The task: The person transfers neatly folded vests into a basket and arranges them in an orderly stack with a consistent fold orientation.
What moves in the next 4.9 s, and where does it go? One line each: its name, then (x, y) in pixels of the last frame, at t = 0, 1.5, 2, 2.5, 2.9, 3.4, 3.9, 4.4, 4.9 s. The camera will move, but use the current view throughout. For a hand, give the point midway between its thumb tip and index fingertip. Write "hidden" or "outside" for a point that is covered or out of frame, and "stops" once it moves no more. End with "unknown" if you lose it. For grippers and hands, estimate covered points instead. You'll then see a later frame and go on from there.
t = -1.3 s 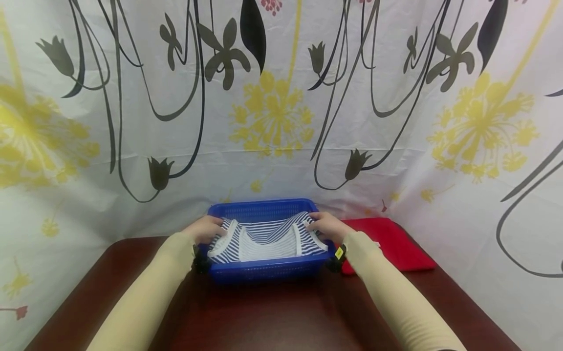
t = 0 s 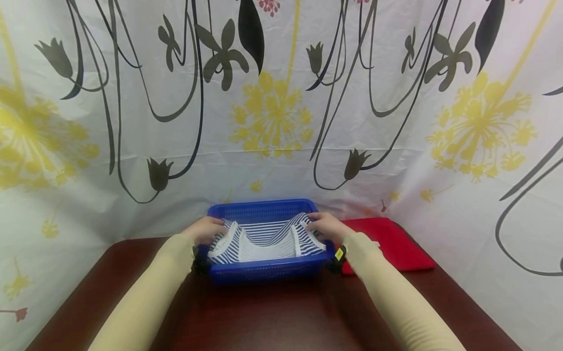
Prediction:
left hand: (230, 229) (243, 218) (247, 227) (247, 232) (249, 237) (246, 226) (295, 230) (335, 258) (356, 243)
right hand: (311, 222) (309, 214) (295, 218) (299, 221) (298, 224) (307, 216) (338, 213) (381, 221) (405, 224)

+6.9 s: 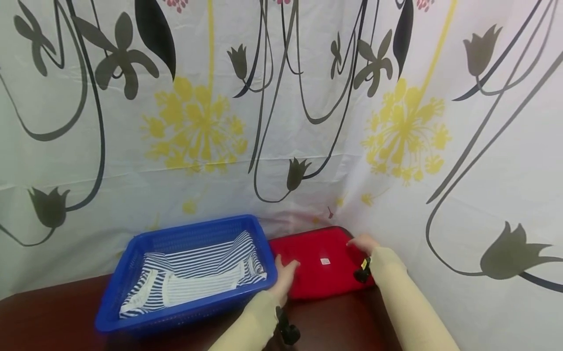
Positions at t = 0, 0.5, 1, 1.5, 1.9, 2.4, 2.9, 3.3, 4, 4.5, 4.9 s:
folded red vest: (322, 264) (326, 269) (328, 273) (331, 276) (338, 278) (344, 277) (346, 272) (343, 268) (333, 265) (319, 262) (305, 258)
left hand: (292, 259) (288, 262) (295, 267) (301, 265) (308, 265) (314, 259) (313, 253) (312, 247) (303, 244) (288, 240) (273, 236)
right hand: (356, 245) (361, 245) (361, 251) (363, 254) (368, 256) (373, 254) (373, 246) (372, 242) (363, 236) (349, 230) (341, 223)

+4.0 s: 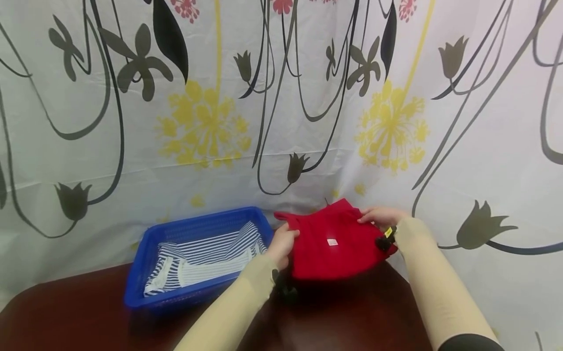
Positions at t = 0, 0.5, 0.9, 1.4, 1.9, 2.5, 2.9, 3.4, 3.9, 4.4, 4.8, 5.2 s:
folded red vest: (333, 244) (322, 240) (311, 238) (294, 238) (276, 236) (257, 237) (243, 237) (224, 238) (214, 242) (211, 245) stops
left hand: (305, 229) (292, 225) (278, 223) (262, 224) (243, 223) (225, 224) (209, 222) (188, 225) (181, 227) (179, 228) stops
right hand: (358, 221) (346, 216) (338, 211) (323, 211) (307, 210) (289, 211) (276, 211) (261, 211) (251, 214) (250, 218) (248, 221) (248, 224)

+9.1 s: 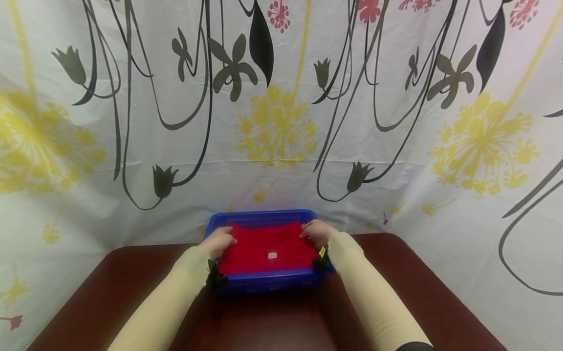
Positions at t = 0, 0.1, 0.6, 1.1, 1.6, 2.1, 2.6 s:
right hand: (305, 233) (305, 234) (306, 234) (309, 237) (314, 238) (318, 232) unknown

